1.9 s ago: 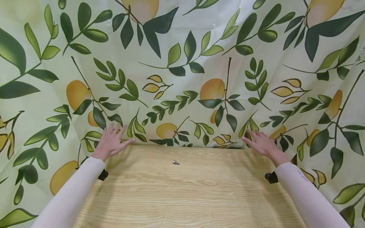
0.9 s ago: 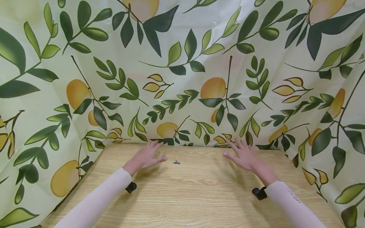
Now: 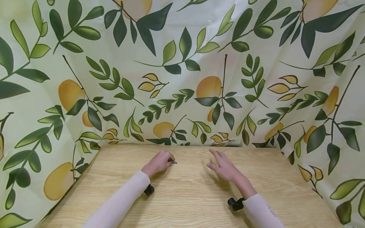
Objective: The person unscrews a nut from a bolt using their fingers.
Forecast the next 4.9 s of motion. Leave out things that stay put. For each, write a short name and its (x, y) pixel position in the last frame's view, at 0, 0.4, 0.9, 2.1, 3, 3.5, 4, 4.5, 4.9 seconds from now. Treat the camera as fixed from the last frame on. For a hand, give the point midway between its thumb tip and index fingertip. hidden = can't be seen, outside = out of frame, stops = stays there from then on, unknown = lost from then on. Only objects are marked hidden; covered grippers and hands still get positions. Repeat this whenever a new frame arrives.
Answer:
small silver bolt: (173, 162) (176, 164) (185, 168) (188, 172) stops
small silver nut: (172, 161) (175, 164) (184, 168) (189, 172) stops
left hand: (174, 165) (176, 166) (185, 170) (191, 174) stops
right hand: (211, 157) (206, 160) (195, 164) (191, 174) stops

